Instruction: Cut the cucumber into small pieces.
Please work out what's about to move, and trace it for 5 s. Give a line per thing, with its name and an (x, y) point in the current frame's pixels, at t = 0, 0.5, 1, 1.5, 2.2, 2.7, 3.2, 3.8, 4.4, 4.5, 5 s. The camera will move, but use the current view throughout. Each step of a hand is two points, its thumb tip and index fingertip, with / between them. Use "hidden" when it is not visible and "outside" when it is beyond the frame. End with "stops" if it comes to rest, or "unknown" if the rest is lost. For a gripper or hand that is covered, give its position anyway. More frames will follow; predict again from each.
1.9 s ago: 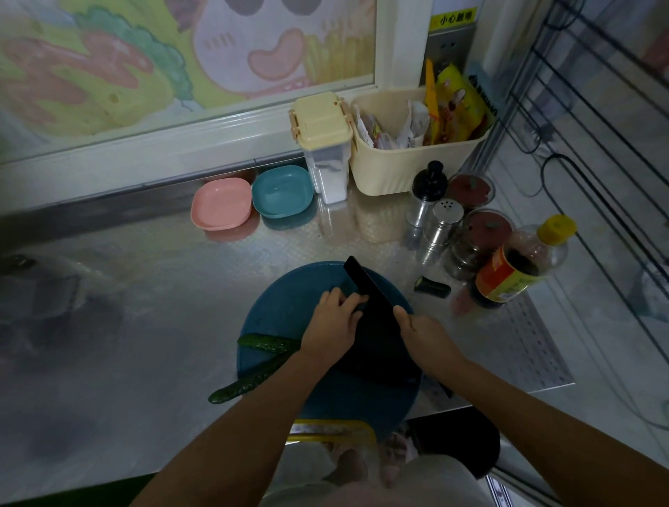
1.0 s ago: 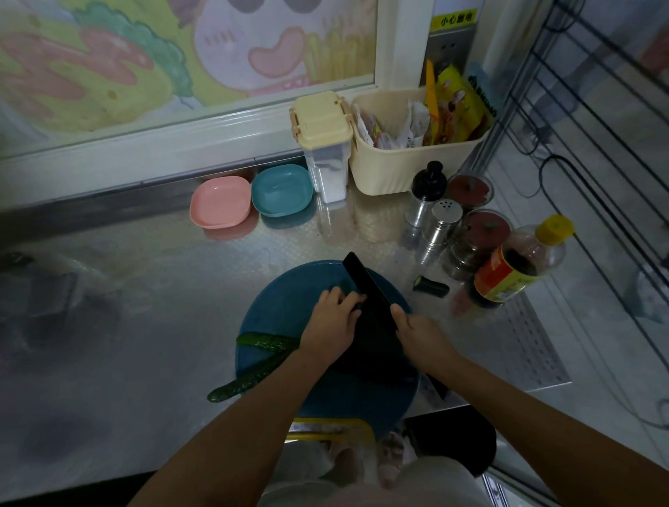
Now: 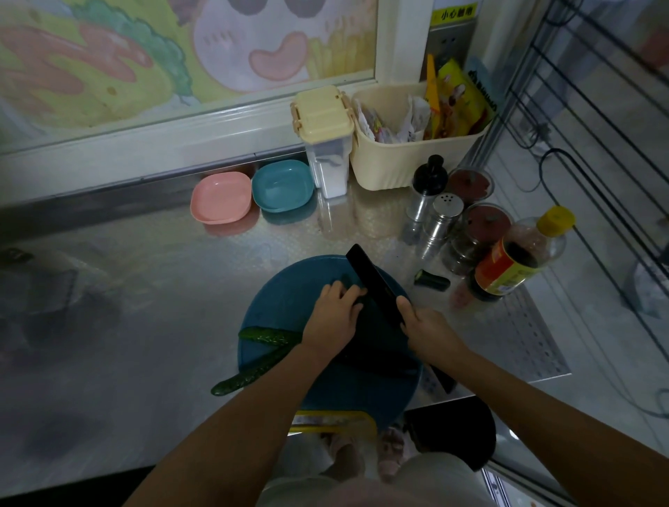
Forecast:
black kitchen knife: (382, 287) (376, 293) (382, 289) (380, 290) (378, 289) (378, 290) (375, 293) (377, 287) (376, 288) (375, 289) (368, 291)
right hand: (398, 295)/(408, 335) (397, 296)/(400, 327) (398, 297)/(405, 335) (394, 298)/(400, 339) (394, 296)/(399, 337) (394, 298)/(399, 339) (391, 299)/(399, 338) (393, 295)/(400, 335) (392, 294)/(398, 332) (391, 295)/(400, 333) (382, 297)/(387, 335)

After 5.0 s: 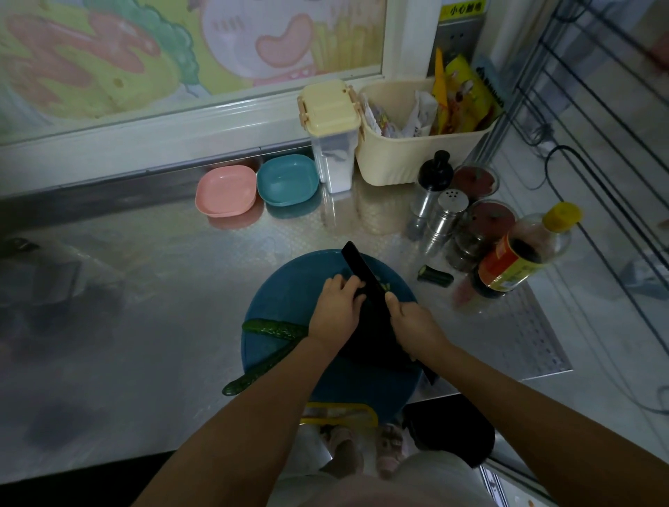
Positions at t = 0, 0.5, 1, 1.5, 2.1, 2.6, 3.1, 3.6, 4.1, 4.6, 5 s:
long green cucumber: (269, 364) (267, 367) (268, 366) (268, 367) (267, 368) (268, 367) (356, 293) stops

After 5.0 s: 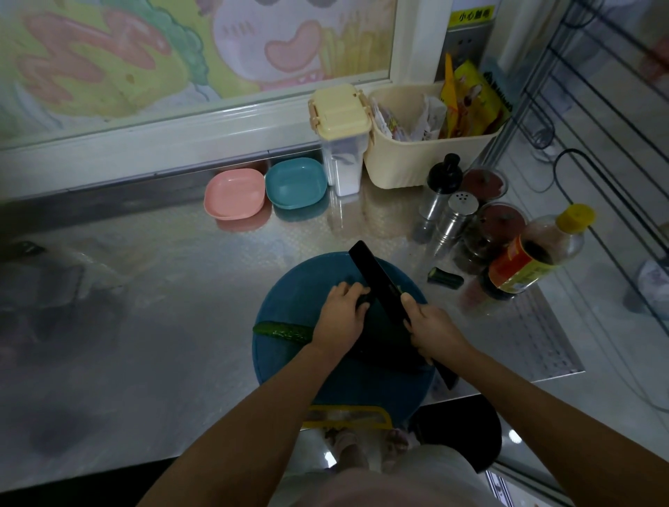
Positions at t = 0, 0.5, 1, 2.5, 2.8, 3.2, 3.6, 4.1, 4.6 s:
black kitchen knife: (385, 284) (374, 282) (377, 287) (378, 288) (380, 283) (377, 284) (369, 284) (379, 289) (377, 288)
right hand: (402, 291)/(412, 330) (391, 288)/(397, 325) (395, 296)/(394, 328) (394, 296)/(398, 336) (397, 294)/(402, 333) (394, 293)/(397, 330) (385, 289)/(389, 326) (397, 297)/(402, 335) (394, 295)/(401, 332)

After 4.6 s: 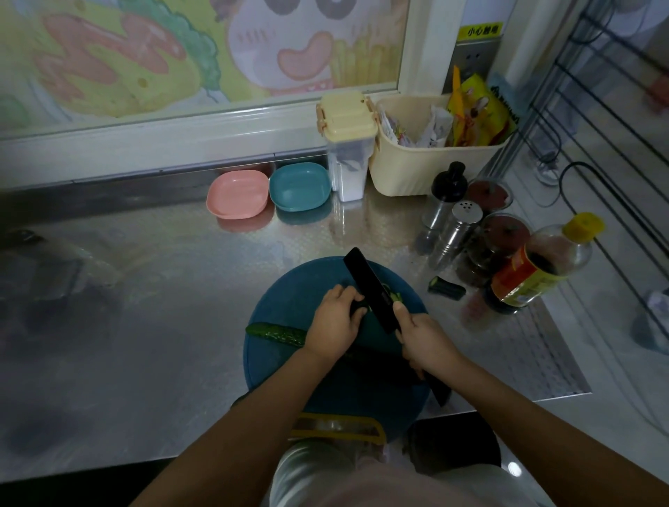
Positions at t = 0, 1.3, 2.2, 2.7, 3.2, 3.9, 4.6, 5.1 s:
black kitchen knife: (376, 293) (375, 292) (364, 290) (371, 289) (368, 288) (366, 293) stops
right hand: (394, 301)/(399, 340) (393, 301)/(397, 341) (382, 294)/(385, 332) (387, 295)/(390, 332) (386, 295)/(390, 334) (384, 298)/(391, 339) (383, 297)/(386, 339) (381, 297)/(383, 334)

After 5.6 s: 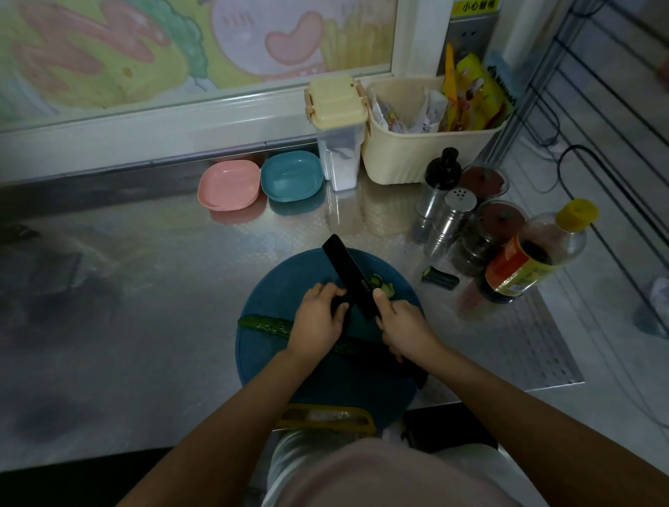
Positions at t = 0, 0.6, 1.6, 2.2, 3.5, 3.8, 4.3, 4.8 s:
black kitchen knife: (356, 280) (350, 282) (358, 286) (349, 288) (349, 286) (358, 284) (352, 285) (341, 284)
right hand: (375, 287)/(380, 329) (366, 287)/(371, 327) (375, 294)/(381, 336) (366, 292)/(375, 333) (365, 291)/(371, 329) (374, 292)/(380, 332) (368, 293)/(371, 331) (359, 288)/(364, 329)

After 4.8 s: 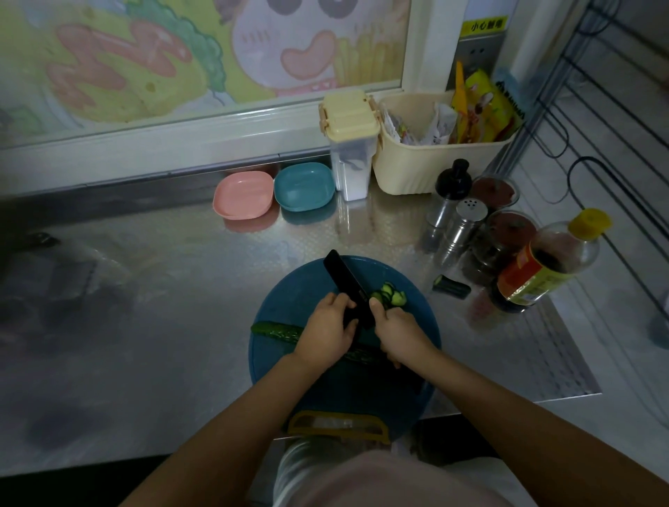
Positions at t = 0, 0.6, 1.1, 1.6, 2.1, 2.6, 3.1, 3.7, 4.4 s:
black kitchen knife: (354, 292) (367, 292) (370, 293) (367, 293) (364, 293) (369, 277) (362, 291) stops
right hand: (372, 296)/(377, 337) (384, 300)/(389, 341) (388, 302)/(391, 343) (384, 302)/(388, 344) (381, 300)/(386, 340) (387, 286)/(390, 328) (380, 299)/(383, 341) (378, 298)/(379, 337) (380, 304)/(381, 345)

